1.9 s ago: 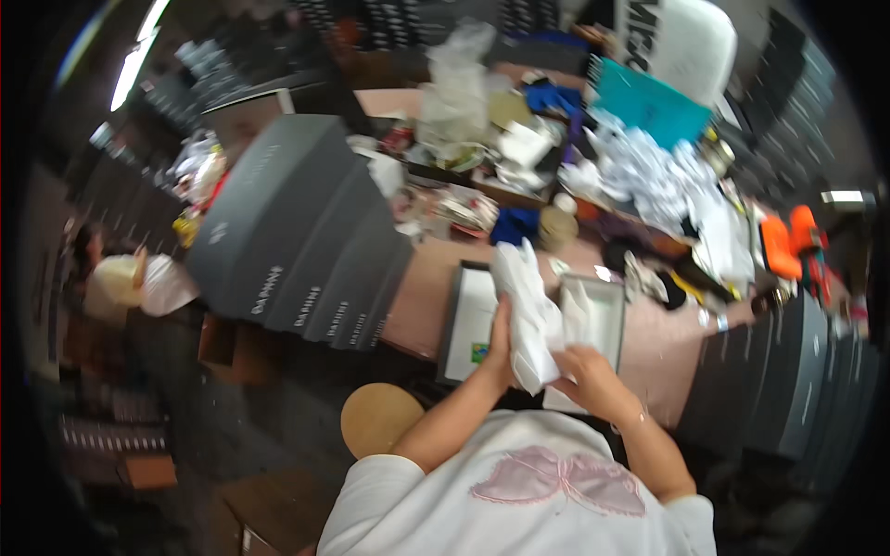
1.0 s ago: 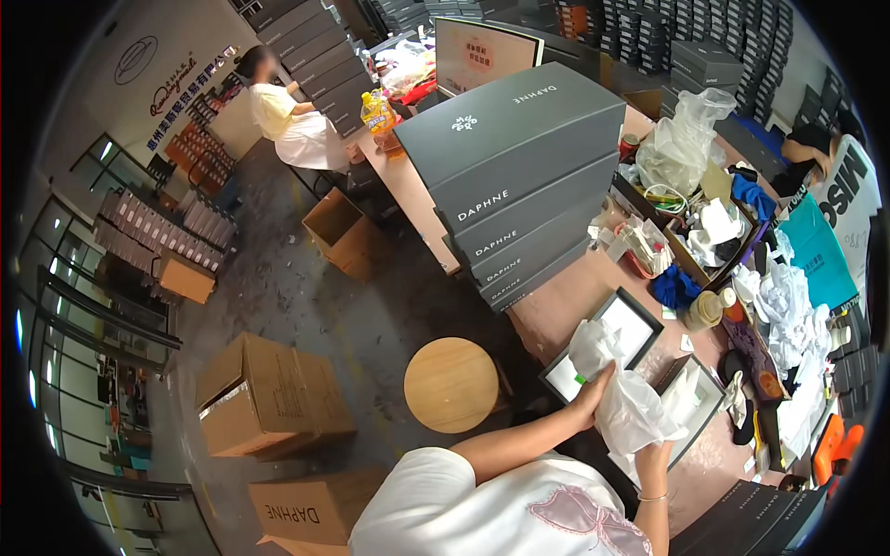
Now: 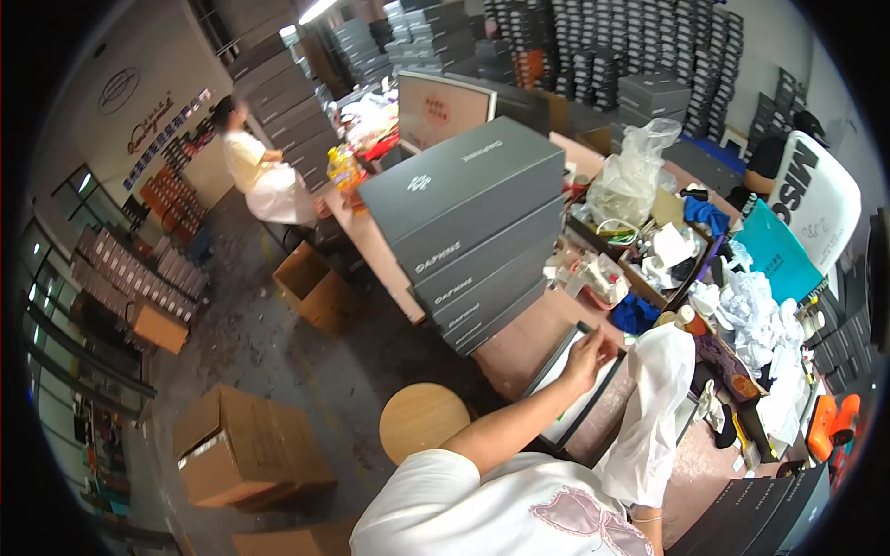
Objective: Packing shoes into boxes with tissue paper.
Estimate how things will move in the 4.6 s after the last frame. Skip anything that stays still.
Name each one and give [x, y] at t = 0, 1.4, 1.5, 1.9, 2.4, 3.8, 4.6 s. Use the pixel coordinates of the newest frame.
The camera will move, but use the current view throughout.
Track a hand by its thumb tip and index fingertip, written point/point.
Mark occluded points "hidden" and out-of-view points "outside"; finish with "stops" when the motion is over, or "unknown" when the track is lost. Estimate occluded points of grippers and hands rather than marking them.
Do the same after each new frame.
rose-gold heeled sandal: hidden [613, 426] [610, 435] [612, 453] [616, 457] [617, 446] [633, 422]
white translucent shoe bag: [652, 410] [582, 350] stops
left hand: [601, 330]/[608, 340] [619, 401]/[637, 421] [613, 413]/[629, 430] [617, 439]/[627, 443] [620, 443]/[629, 451] [621, 432]/[630, 427] [629, 398]/[642, 411]
right hand: [634, 449]/[653, 427] [594, 464]/[622, 433] [588, 471]/[609, 439] [595, 491]/[612, 464] [596, 495]/[618, 478] [592, 483]/[612, 466] [630, 472]/[631, 438]

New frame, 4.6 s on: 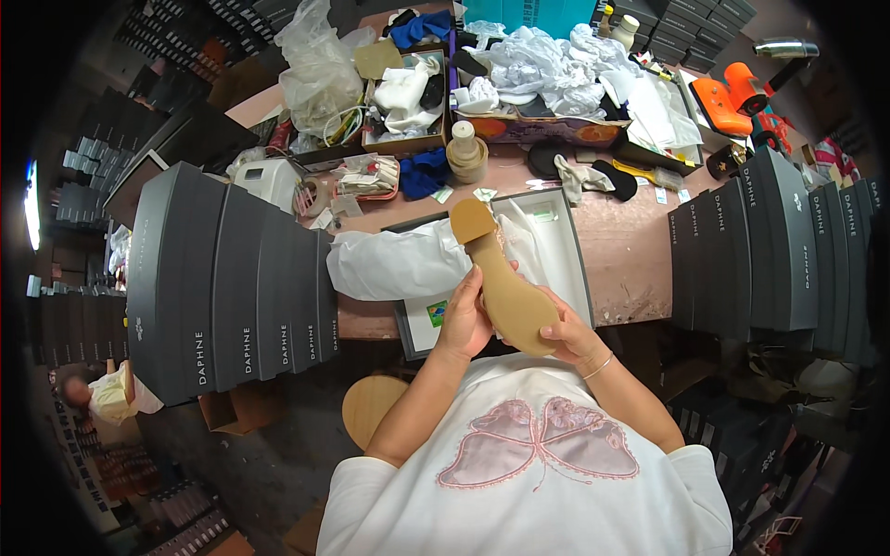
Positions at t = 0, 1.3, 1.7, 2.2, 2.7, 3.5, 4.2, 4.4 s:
rose-gold heeled sandal: [502, 281] [500, 297] [483, 307] [400, 298] [471, 289] [488, 287] [445, 272] [430, 242]
blue cloth: [424, 172] [424, 172] [424, 172] [422, 169] [550, 309] [512, 305] [619, 244] [619, 244]
left hand: [474, 265]/[503, 258] [473, 292]/[504, 291] [466, 314]/[480, 300] [375, 307]/[415, 291] [442, 285]/[490, 285] [467, 293]/[496, 289] [424, 253]/[441, 251] [473, 275]/[444, 250]
right hand: [544, 331]/[518, 292] [610, 206]/[602, 205] [437, 191]/[429, 183] [427, 164]/[421, 155] [537, 326]/[518, 299] [487, 321]/[491, 300] [558, 277]/[559, 252] [533, 278]/[538, 270]

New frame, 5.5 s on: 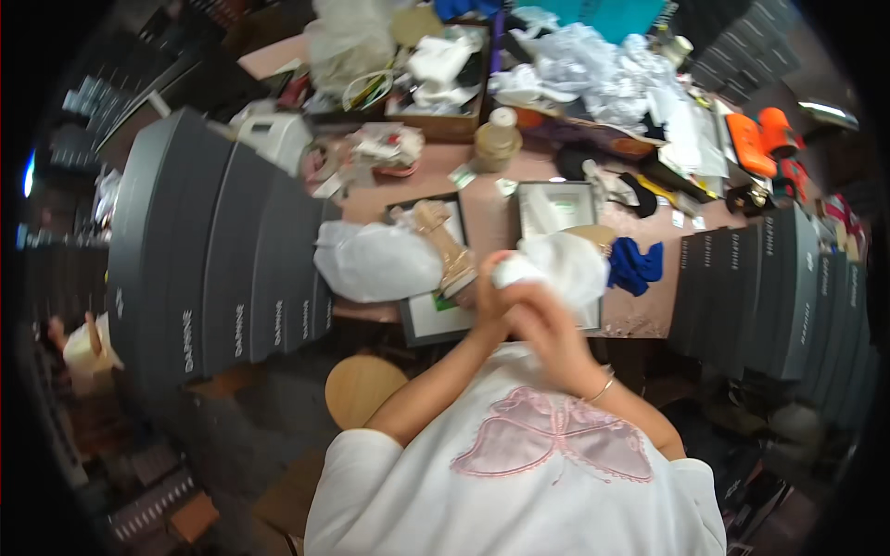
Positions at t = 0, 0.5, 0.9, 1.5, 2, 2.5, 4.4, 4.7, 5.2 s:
rose-gold heeled sandal: [591, 238] [590, 281] [636, 295] [657, 274] [571, 258] [543, 291] [556, 288] [549, 299] [552, 309]
white translucent shoe bag: [556, 270] [505, 293] [553, 276] [589, 185] [578, 212] stops
left hand: [530, 288]/[515, 259] [474, 266]/[487, 248] [497, 263]/[506, 251] [445, 155]/[449, 146] [562, 237]/[577, 236] [535, 274]/[556, 278] [554, 285]/[571, 296] [542, 272]/[562, 282] [549, 283]/[566, 297]
right hand: [516, 317]/[512, 304] [596, 288]/[594, 271] [641, 289]/[629, 295] [684, 296]/[669, 296] [601, 306]/[620, 275] [551, 331]/[558, 294] [540, 349]/[543, 325] [574, 347]/[582, 324] [574, 354]/[577, 338]

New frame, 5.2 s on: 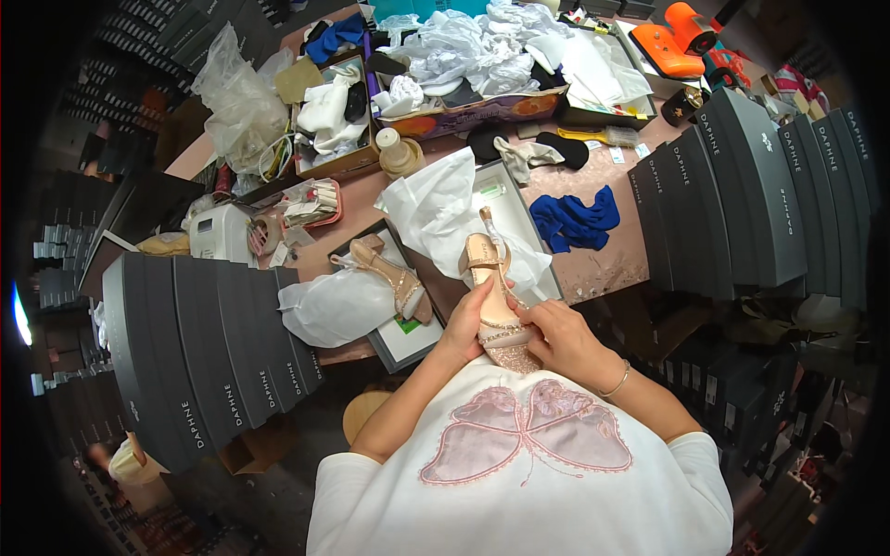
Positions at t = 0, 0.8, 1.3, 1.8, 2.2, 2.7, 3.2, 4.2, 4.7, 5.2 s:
rose-gold heeled sandal: [496, 300] [503, 304] [495, 294] [515, 311] [601, 223] [563, 297] [474, 358] [557, 350] [466, 347] [508, 304]
white translucent shoe bag: [446, 215] [446, 215] [446, 215] [446, 215] [453, 149] [411, 235] [418, 263] [418, 263] [404, 254] [448, 248]
left hand: [487, 276]/[511, 283] [495, 280]/[516, 287] [501, 261]/[518, 265] [438, 207]/[412, 182] [381, 162]/[385, 152] [426, 293]/[413, 296] [489, 360]/[483, 342] [462, 358]/[414, 347] [431, 306]/[436, 285] [457, 280]/[464, 263]
right hand: [531, 338]/[527, 322] [540, 342]/[529, 320] [550, 273]/[515, 239] [541, 302]/[532, 276] [613, 237]/[572, 234] [583, 305]/[541, 295] [521, 402]/[508, 356] [573, 386]/[553, 347] [485, 369]/[470, 339] [517, 281]/[497, 286]

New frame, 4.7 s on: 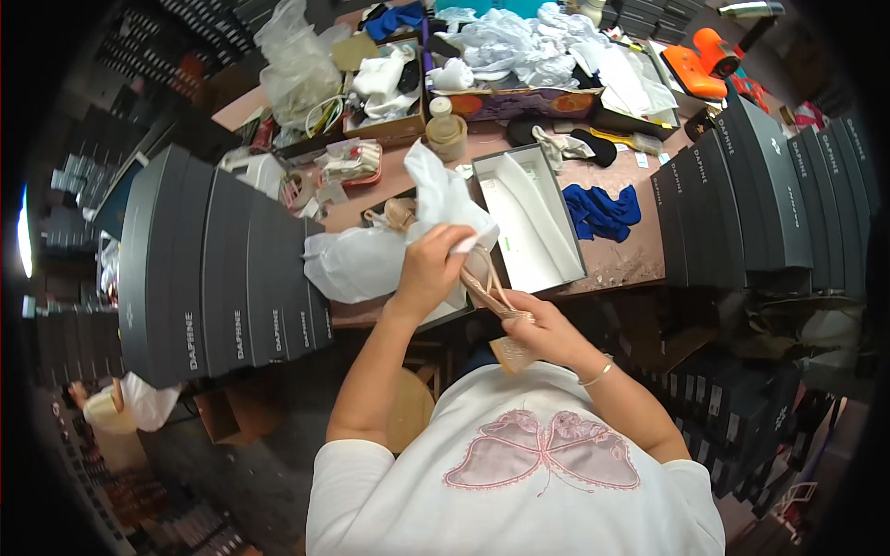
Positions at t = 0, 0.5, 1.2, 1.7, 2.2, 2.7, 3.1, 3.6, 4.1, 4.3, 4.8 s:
rose-gold heeled sandal: [398, 215] [398, 215] [398, 215] [412, 225] [410, 281] [503, 259] [526, 199] [514, 252] [506, 246] [515, 257] hidden
rose-gold heeled sandal: [494, 302] [538, 263] hidden hidden hidden hidden hidden hidden hidden hidden hidden
white translucent shoe bag: [357, 263] [357, 263] [357, 263] [357, 263] [357, 263] [382, 255] [445, 159] [448, 232] [428, 190] [480, 159] [506, 208]
white translucent shoe bag: [448, 200] [493, 194] [573, 188] [638, 217] [631, 219] stops
left hand: [465, 254]/[473, 232] [495, 230]/[503, 214] [586, 269]/[609, 250] [448, 238]/[416, 231] [488, 273]/[481, 246] [348, 268]/[344, 270] [436, 190]/[427, 198] [431, 295]/[420, 290] [459, 228]/[459, 208] [496, 250]/[503, 225] [556, 292]/[559, 278]
right hand: [511, 325]/[497, 296] [548, 242]/[529, 246] [560, 192]/[546, 184] [620, 243]/[623, 233] [522, 283]/[478, 225] [560, 290]/[530, 259] [583, 246]/[544, 214] [523, 244]/[499, 241] [539, 244]/[497, 245] [519, 224]/[494, 217] [505, 199]/[485, 199]

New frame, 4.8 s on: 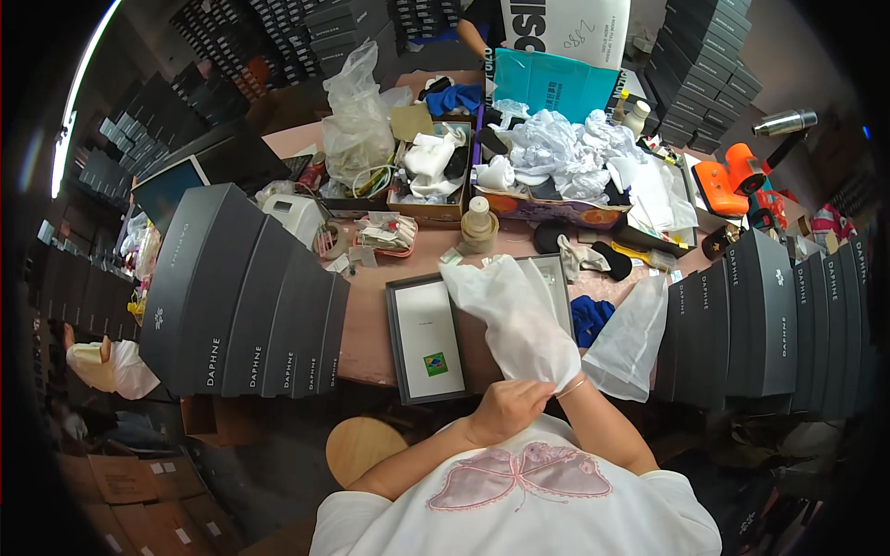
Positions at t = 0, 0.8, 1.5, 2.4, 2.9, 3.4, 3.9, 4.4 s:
white translucent shoe bag: [519, 318] [449, 286] [526, 326] [516, 316] [516, 316] [516, 316] [516, 316] hidden
white translucent shoe bag: [629, 341] [629, 341] [629, 341] [602, 340] [618, 369] [575, 333] [535, 322] hidden
gray shoebox with white interior: [540, 303] [540, 303] [540, 303] [540, 303] [540, 303] [540, 303] [531, 319] [536, 325]
gray DAPHNE shoebox lid: [426, 338] [426, 338] [426, 338] [426, 338] [426, 338] [426, 338] [426, 337] [548, 325]
left hand: [545, 399]/[550, 388] [470, 332]/[453, 311] [537, 321]/[554, 297] [599, 339]/[606, 336] [599, 346]/[616, 298] [559, 318]/[554, 310] [465, 372]/[454, 369] [510, 361]/[495, 343]
right hand: [520, 308]/[503, 302] [558, 358]/[527, 349] [549, 383]/[561, 346] [609, 409]/[591, 401] [643, 415]/[619, 384] [579, 346]/[575, 325] [565, 336]/[573, 313] [569, 319]/[571, 317]

